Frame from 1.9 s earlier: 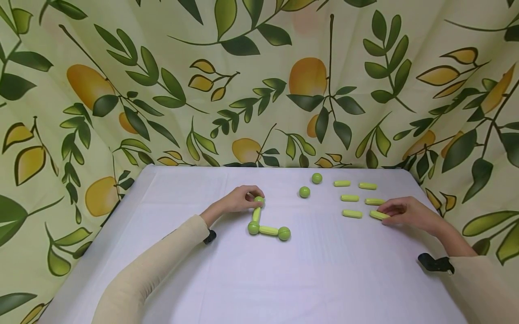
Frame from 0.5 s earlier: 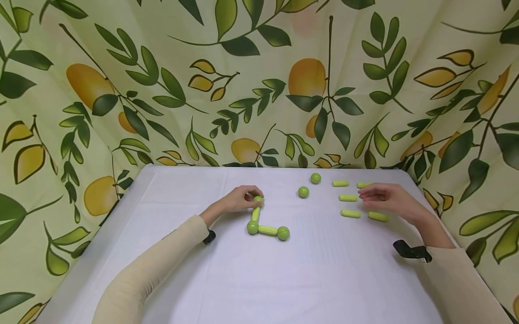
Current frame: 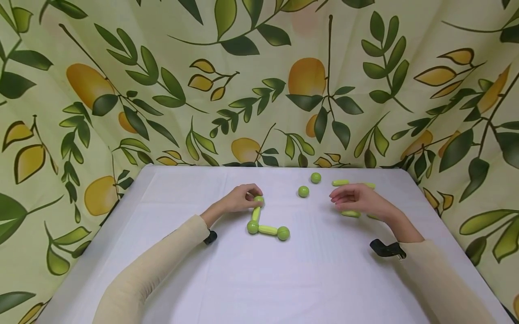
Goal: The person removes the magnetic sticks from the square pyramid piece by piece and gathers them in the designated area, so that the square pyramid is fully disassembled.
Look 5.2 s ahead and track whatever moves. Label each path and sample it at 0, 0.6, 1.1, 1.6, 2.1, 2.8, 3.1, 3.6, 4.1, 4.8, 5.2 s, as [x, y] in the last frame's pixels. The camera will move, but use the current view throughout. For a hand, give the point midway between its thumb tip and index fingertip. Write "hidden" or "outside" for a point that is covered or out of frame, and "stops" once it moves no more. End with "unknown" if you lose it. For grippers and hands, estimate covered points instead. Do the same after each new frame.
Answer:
green magnetic ball: [259, 201] [274, 205] [285, 211] [285, 211] [285, 213] [286, 218] [287, 218] [290, 217] [305, 212] [326, 196] [324, 194]
light green magnetic stick: [256, 213] [264, 216] [271, 217] [272, 215] [271, 215] [272, 218] [273, 218] [275, 217] [267, 214] stops
green magnetic ball: [252, 227] [254, 225] [258, 221] [257, 223] [257, 214] [258, 215] [259, 214] [261, 215] [254, 213] stops
light green magnetic stick: [268, 230] [266, 235] [263, 233] [264, 234] [258, 231] [256, 232] [256, 232] [259, 233] [253, 230] stops
green magnetic ball: [283, 233] [278, 246] [269, 249] [268, 249] [259, 246] [254, 246] stops
left hand: [264, 202] [278, 207] [288, 211] [274, 217] [271, 218] [270, 220] [271, 221] [273, 221] [266, 218] stops
right hand: [338, 204] [316, 209] [308, 212] [297, 212] [286, 214] [287, 221] [287, 222] [290, 222] [306, 216] [328, 198] [325, 194]

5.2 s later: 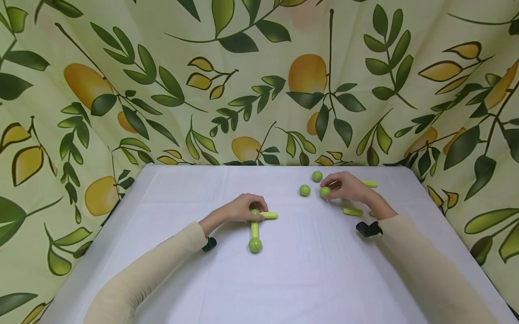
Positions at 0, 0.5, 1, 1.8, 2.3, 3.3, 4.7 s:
right hand: [327, 193] [325, 193] [326, 192] [328, 196] [324, 192] [332, 189] [274, 221]

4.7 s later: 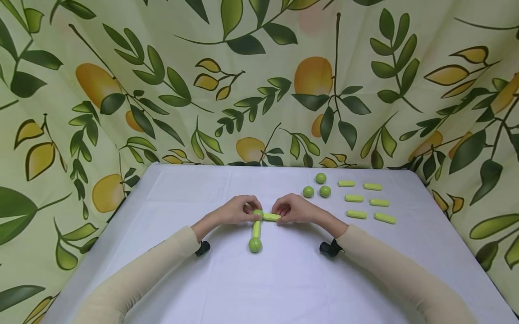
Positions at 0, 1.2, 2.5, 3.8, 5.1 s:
light green magnetic stick: [272, 217] [326, 224] [362, 229] stops
green magnetic ball: [258, 214] [256, 213] [256, 213] [261, 214] [281, 222]
light green magnetic stick: [256, 229] [255, 226] [255, 227] [257, 227] [269, 230]
left hand: [263, 216] [261, 215] [261, 214] [266, 216] [278, 225]
right hand: [278, 221] [335, 223] [373, 232] [334, 213] [300, 219]

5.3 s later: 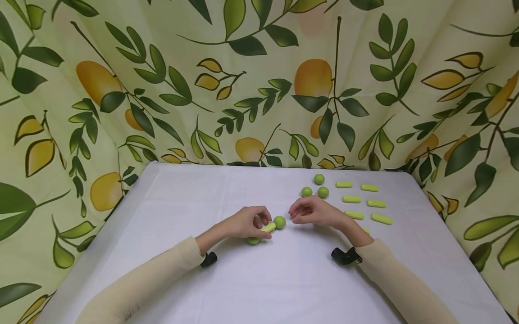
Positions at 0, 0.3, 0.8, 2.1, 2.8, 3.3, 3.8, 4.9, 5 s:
green magnetic ball: [280, 222] [278, 221] [277, 223] [281, 230] [288, 220] [312, 217] [324, 209] [319, 206] [319, 206]
green magnetic ball: [253, 239] [250, 237] hidden [252, 227] [249, 226] stops
left hand: [273, 231] [267, 231] [265, 229] [268, 233] [264, 232] stops
right hand: [295, 220] [288, 221] [277, 226] [284, 233] [290, 225] [314, 220] [326, 211] [322, 208] [322, 208]

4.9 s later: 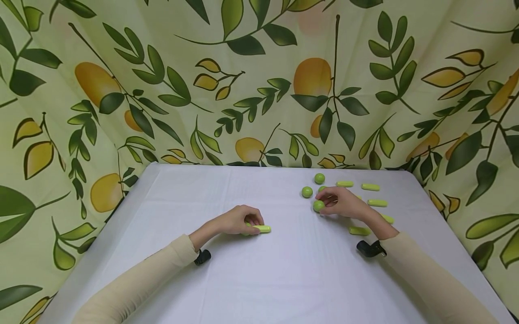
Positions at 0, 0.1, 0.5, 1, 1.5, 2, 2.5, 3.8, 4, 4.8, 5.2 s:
light green magnetic stick: [263, 229] [263, 229] [263, 229] [262, 228] [262, 228] [262, 229] [261, 228] [298, 227] [317, 226] [374, 230] [388, 233]
left hand: [263, 232] [263, 232] [263, 232] [262, 231] [253, 230] [251, 230] [251, 230] stops
right hand: [322, 208] [322, 207] [326, 203] [315, 203] [293, 216] [279, 227] [266, 232] [305, 231] [324, 231] [381, 234] [398, 237]

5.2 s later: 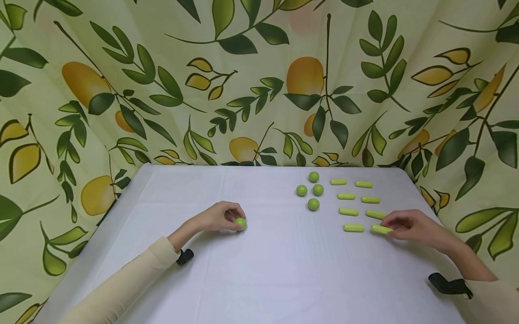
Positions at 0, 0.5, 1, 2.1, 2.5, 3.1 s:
green magnetic ball: [241, 223] [241, 223] [246, 219] [294, 199] [297, 204] [297, 204]
left hand: [244, 226] [244, 226] [250, 221] [298, 201] [301, 204] [302, 204]

